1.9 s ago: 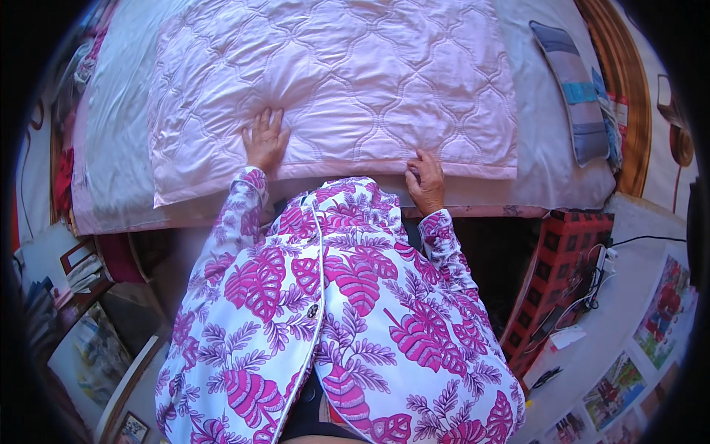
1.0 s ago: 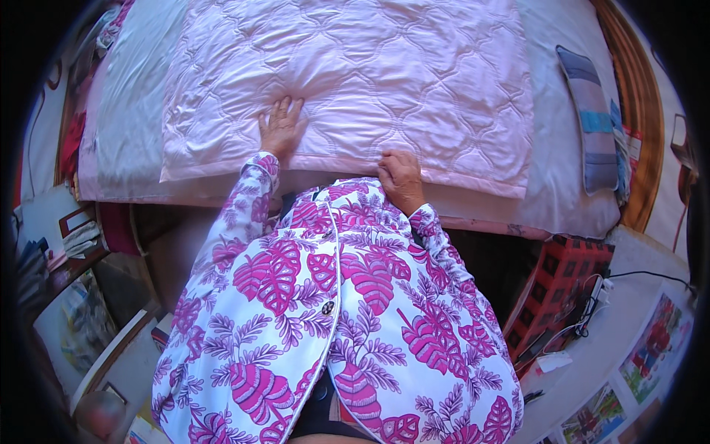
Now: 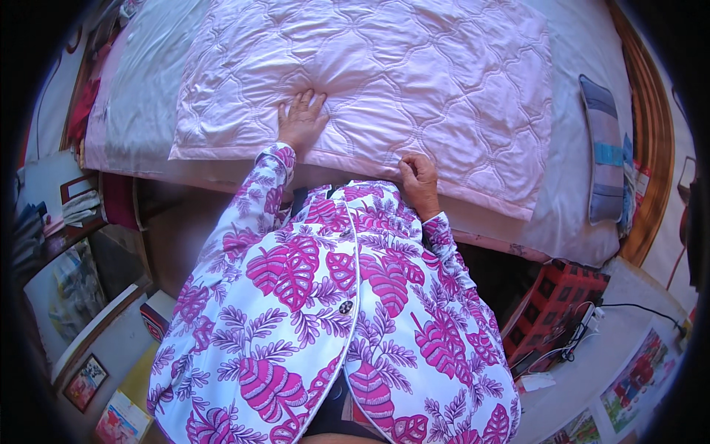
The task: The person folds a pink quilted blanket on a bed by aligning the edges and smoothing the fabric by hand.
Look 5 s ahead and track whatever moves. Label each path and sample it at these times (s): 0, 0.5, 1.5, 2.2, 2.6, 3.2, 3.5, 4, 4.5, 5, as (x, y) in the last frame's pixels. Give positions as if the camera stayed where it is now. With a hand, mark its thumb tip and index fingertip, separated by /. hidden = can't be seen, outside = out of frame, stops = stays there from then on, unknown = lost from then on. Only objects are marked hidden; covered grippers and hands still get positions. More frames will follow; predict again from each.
pink quilted blanket: (369, 80) (369, 80) (369, 80) (369, 80) (369, 80) (324, 53) (328, 56) (334, 48) stops
right hand: (401, 168)/(403, 163) (367, 166)/(369, 164) (387, 170)/(390, 169) (402, 160)/(399, 153) (372, 121)/(369, 118) (384, 119)/(381, 117) (389, 115)/(385, 114) (390, 108)/(386, 107) (389, 104)/(386, 102) (389, 103)/(386, 101)

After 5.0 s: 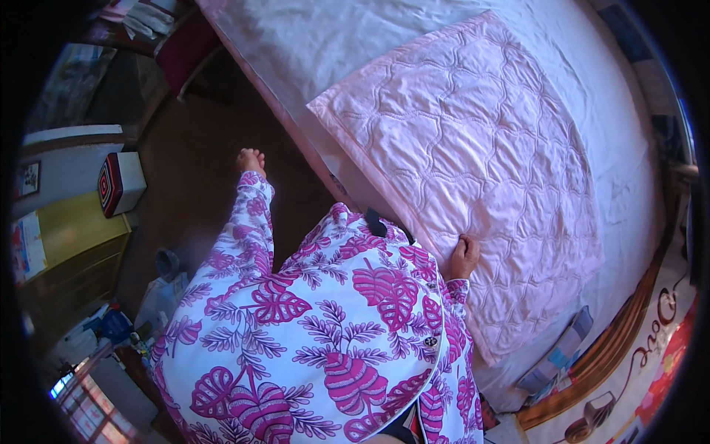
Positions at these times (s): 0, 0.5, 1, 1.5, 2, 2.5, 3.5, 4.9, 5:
pink quilted blanket: (475, 172) (475, 172) (476, 175) (481, 174) (479, 168) (496, 179) (524, 209) (498, 223) (499, 221)
left hand: (246, 147)/(253, 147) (370, 177)/(368, 164) (369, 172)/(365, 166) (326, 132)/(328, 133) (326, 117)/(336, 115) (335, 97)/(339, 98) (519, 326)/(533, 335) (457, 191)/(458, 168) (454, 189)/(456, 167)
right hand: (464, 240)/(463, 237) (464, 241)/(464, 238) (465, 241)/(464, 239) (467, 242)/(466, 239) (462, 240)/(462, 238) (499, 237)/(503, 230) (522, 291)/(523, 279) (528, 311)/(528, 305) (525, 311)/(524, 305)

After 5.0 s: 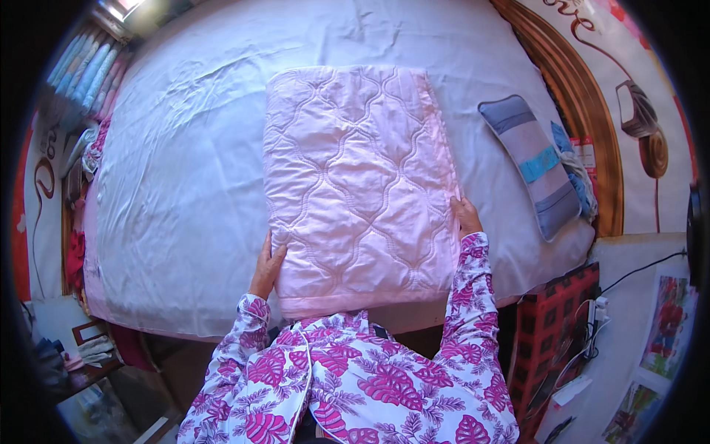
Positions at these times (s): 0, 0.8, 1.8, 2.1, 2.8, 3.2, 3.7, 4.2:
pink quilted blanket: (361, 184) (375, 188) (373, 184) (352, 173) (282, 181) (278, 184) (289, 180) (285, 188)
left hand: (284, 245)/(275, 228) (292, 237)/(282, 221) (303, 271)/(303, 258) (243, 239)/(246, 227) (204, 266)/(198, 262) (218, 282)/(208, 280) (221, 284)/(206, 281) (221, 294)/(205, 291)
right hand: (453, 197)/(449, 193) (475, 234)/(475, 229) (469, 241)/(468, 235) (436, 253)/(429, 249) (342, 214)/(340, 204) (399, 147)/(400, 131) (415, 117)/(408, 106) (424, 157)/(424, 154)

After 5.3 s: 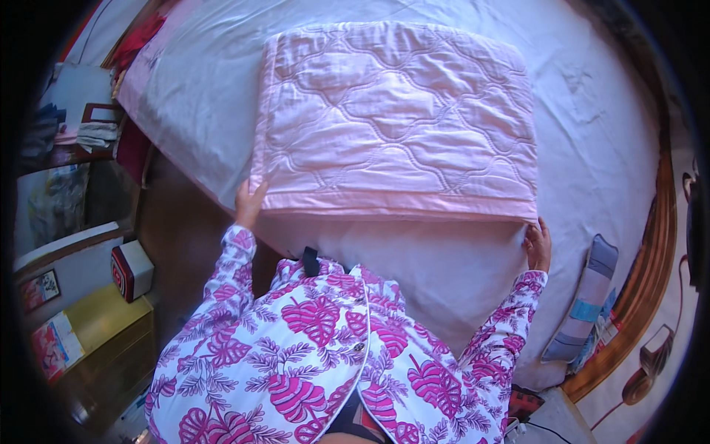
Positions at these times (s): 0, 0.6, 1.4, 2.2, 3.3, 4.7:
pink quilted blanket: (397, 122) (408, 116) (425, 171) (436, 190) (433, 204) (435, 205)
left hand: (267, 182)/(261, 179) (270, 157)/(275, 155) (277, 128)/(283, 126) (436, 194)/(447, 168) (424, 246)/(434, 222) (424, 248)/(434, 225)
right hand: (538, 226)/(539, 218) (542, 192)/(538, 190) (494, 313)/(496, 308) (528, 220)/(542, 212) (467, 159)/(478, 149) (516, 330)/(521, 306)

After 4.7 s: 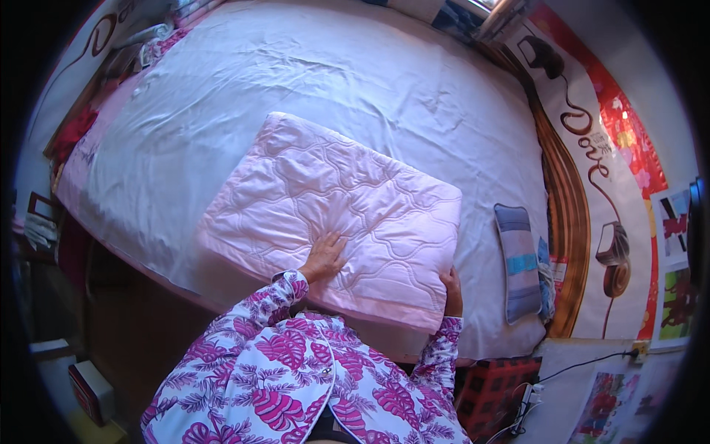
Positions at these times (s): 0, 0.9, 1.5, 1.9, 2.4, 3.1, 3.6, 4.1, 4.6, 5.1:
pink quilted blanket: (338, 220) (269, 194) (277, 186) (277, 186) (270, 196) (266, 209) (270, 204) (283, 225) (281, 221) (316, 198)
left hand: (345, 259)/(346, 239) (296, 247)/(316, 240) (214, 229)/(234, 223) (227, 234)/(223, 218) (217, 242)/(219, 231) (264, 197)/(260, 171) (249, 204)/(241, 180) (245, 215)/(237, 194) (235, 198)/(238, 201) (259, 203)/(275, 202)
right hand: (443, 275)/(439, 260) (258, 183)/(262, 164) (237, 197)/(247, 182) (239, 196)/(239, 198) (282, 171)/(280, 160) (302, 129)/(303, 111) (278, 127)/(281, 109) (293, 194)/(297, 175) (328, 241)/(325, 234) (408, 187)/(400, 180)

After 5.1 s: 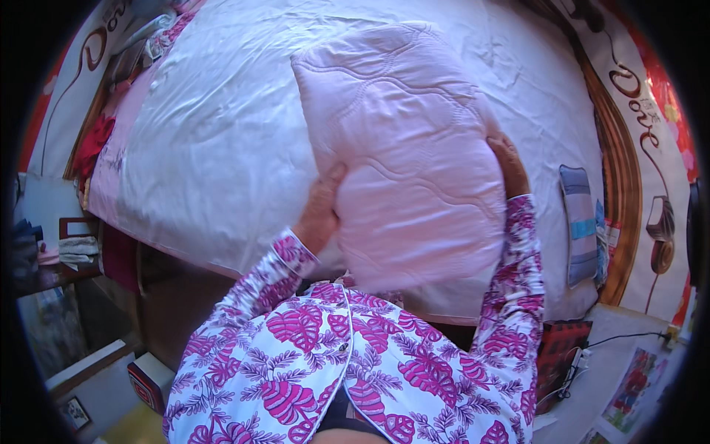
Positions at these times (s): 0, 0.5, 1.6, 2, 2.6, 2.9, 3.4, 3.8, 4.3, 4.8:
pink quilted blanket: (408, 155) (417, 182) (411, 195) (411, 197) (405, 184) (405, 184) (405, 185) (399, 186) (404, 190) (404, 190)
left hand: (346, 167)/(358, 166) (368, 222)/(369, 223) (364, 170)/(369, 148) (373, 169)/(378, 151) (416, 238)/(437, 231) (417, 226)/(438, 216) (411, 234)/(435, 224) (393, 254)/(414, 247) (379, 175)/(380, 152) (356, 179)/(356, 157)
right hand: (489, 140)/(479, 134) (437, 187)/(447, 170) (463, 250)/(476, 241) (463, 294)/(461, 288) (424, 281)/(425, 280) (422, 278)/(424, 278) (450, 266)/(450, 261) (461, 274)/(460, 271) (484, 202)/(492, 196) (449, 220)/(460, 210)

